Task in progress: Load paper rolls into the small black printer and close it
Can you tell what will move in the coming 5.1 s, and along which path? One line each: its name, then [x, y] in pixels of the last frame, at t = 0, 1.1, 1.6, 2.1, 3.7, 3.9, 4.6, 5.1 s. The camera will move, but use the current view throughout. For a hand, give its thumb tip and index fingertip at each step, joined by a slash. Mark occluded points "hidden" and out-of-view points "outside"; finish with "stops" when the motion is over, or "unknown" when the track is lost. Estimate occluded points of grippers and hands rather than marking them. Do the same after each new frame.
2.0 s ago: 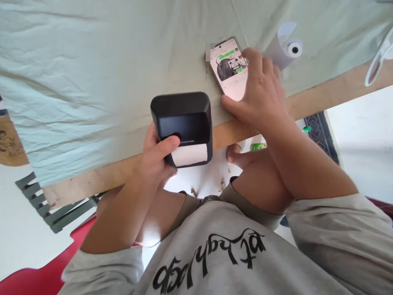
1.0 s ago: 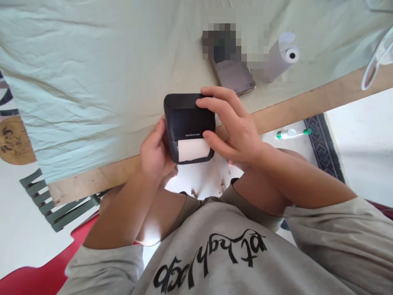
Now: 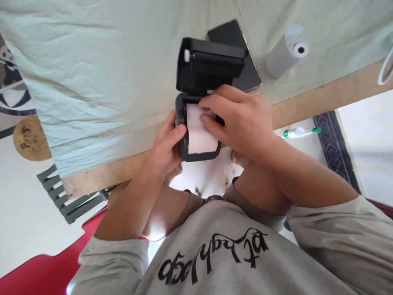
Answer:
small black printer: [198, 111] [195, 105] [195, 107] [198, 106] [196, 106] [197, 101] [195, 102] [197, 119]
white paper roll with wide core: [201, 125] [328, 49] [326, 51] stops
white paper roll with narrow core: [286, 55] [286, 55] [285, 50] [289, 50] [217, 108] [205, 111] [197, 129] [202, 144]
left hand: [185, 116]/[191, 114] [177, 107]/[192, 102] [181, 110]/[191, 107] [183, 112]/[191, 109] [186, 113]/[193, 115] [185, 114]/[190, 114] [195, 129]/[185, 111] [199, 134]/[186, 111]
right hand: [209, 112]/[205, 111] [307, 69]/[323, 38] [275, 74]/[296, 20] [254, 70]/[262, 42] [220, 125]/[212, 83] [209, 122]/[196, 104] [209, 140]/[213, 119] [213, 95]/[215, 77]

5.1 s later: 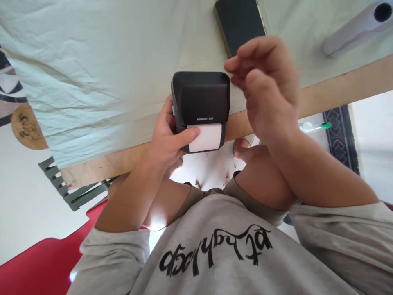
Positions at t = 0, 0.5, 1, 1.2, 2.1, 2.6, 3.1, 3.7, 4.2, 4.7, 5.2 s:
small black printer: [200, 109] [202, 116] [201, 113] [199, 113] [199, 93] [201, 94] [203, 93] [203, 93] [206, 93] [205, 93] [199, 91]
white paper roll with wide core: [357, 30] [357, 30] [357, 30] [357, 30] [357, 30] [357, 30] [357, 30] [357, 30] [360, 29] [304, 55] [187, 108]
white paper roll with narrow core: [205, 138] [204, 147] [203, 141] [201, 138] [199, 124] [200, 131] hidden [302, 32] stops
left hand: [202, 126]/[187, 100] [200, 120]/[196, 105] [185, 104]/[197, 103] [158, 91]/[196, 100] [175, 99]/[197, 99] [181, 103]/[195, 105] [180, 99]/[195, 103] [180, 98]/[194, 103] [182, 99]/[195, 106] [183, 98]/[196, 104] [182, 104]/[193, 102]
right hand: [221, 77]/[224, 58] [206, 135]/[207, 79] [205, 124]/[208, 76] [209, 121]/[210, 67] [240, 59]/[252, 69] [213, 113]/[206, 103] [294, 43]/[281, 42] [282, 62]/[317, 8] [329, 55]/[356, 9] unknown

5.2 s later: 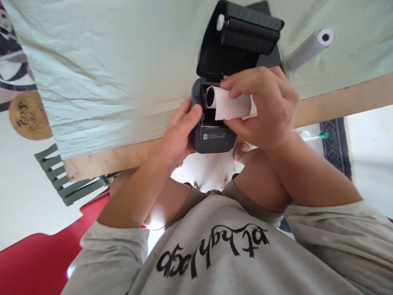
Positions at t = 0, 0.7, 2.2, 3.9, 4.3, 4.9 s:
small black printer: [216, 92] [221, 94] [215, 111] [221, 97] stops
white paper roll with wide core: [227, 102] [225, 125] [221, 139] hidden [386, 40] [358, 52]
left hand: [199, 102]/[208, 102] [218, 127]/[198, 83] [190, 93]/[206, 101] [210, 104]/[212, 103] [210, 101]/[213, 98] [208, 104]/[212, 105]
right hand: [231, 109]/[225, 103] [258, 105]/[262, 76] [220, 131]/[230, 70] unknown

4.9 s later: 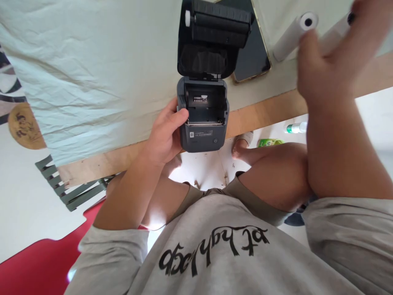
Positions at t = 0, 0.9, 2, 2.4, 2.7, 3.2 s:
small black printer: [204, 92] [204, 92] [203, 92] [203, 88] [201, 91] [202, 101]
white paper roll with narrow core: [295, 36] hidden [232, 87] [209, 99] [202, 121] [205, 122]
left hand: [189, 102]/[196, 103] [190, 102]/[195, 104] [189, 100]/[195, 102] [189, 104]/[194, 100] [196, 113]/[193, 98] [205, 133]/[191, 97]

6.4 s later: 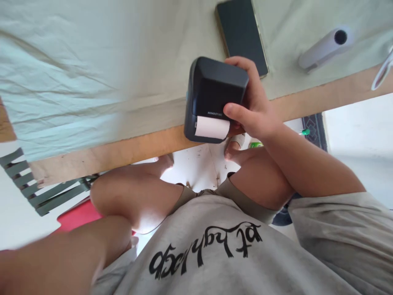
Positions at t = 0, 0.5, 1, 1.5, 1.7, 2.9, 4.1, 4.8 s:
small black printer: [215, 98] [194, 78] [194, 102] [194, 96] [196, 76] [196, 79] [198, 78] [193, 75]
white paper roll with wide core: [324, 49] [324, 49] [324, 49] [324, 49] [324, 49] [324, 49] hidden [194, 101]
white paper roll with narrow core: [212, 128] [195, 111] [194, 127] [192, 121] [196, 102] [294, 37] hidden [306, 32]
right hand: [223, 112]/[223, 65] [203, 74]/[204, 31] [197, 109]/[193, 53] [204, 98]/[202, 39] [233, 45]/[218, 47] [276, 51]/[286, 38] unknown

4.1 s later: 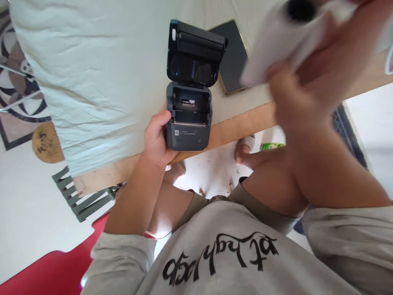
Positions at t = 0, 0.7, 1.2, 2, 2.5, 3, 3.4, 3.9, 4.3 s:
small black printer: [190, 98] [186, 97] [189, 107] [187, 118] [189, 117] [191, 101] stops
white paper roll with wide core: hidden [184, 119] [192, 124] [192, 140] [191, 136] [193, 115] [193, 122] [345, 23] [316, 40]
left hand: [170, 107]/[182, 105] [176, 116]/[178, 104] [192, 129]/[169, 87] [180, 117]/[173, 94] [163, 103]/[177, 109] [170, 103]/[182, 98] [174, 105]/[183, 105] [173, 104]/[185, 102] [173, 104]/[187, 104]

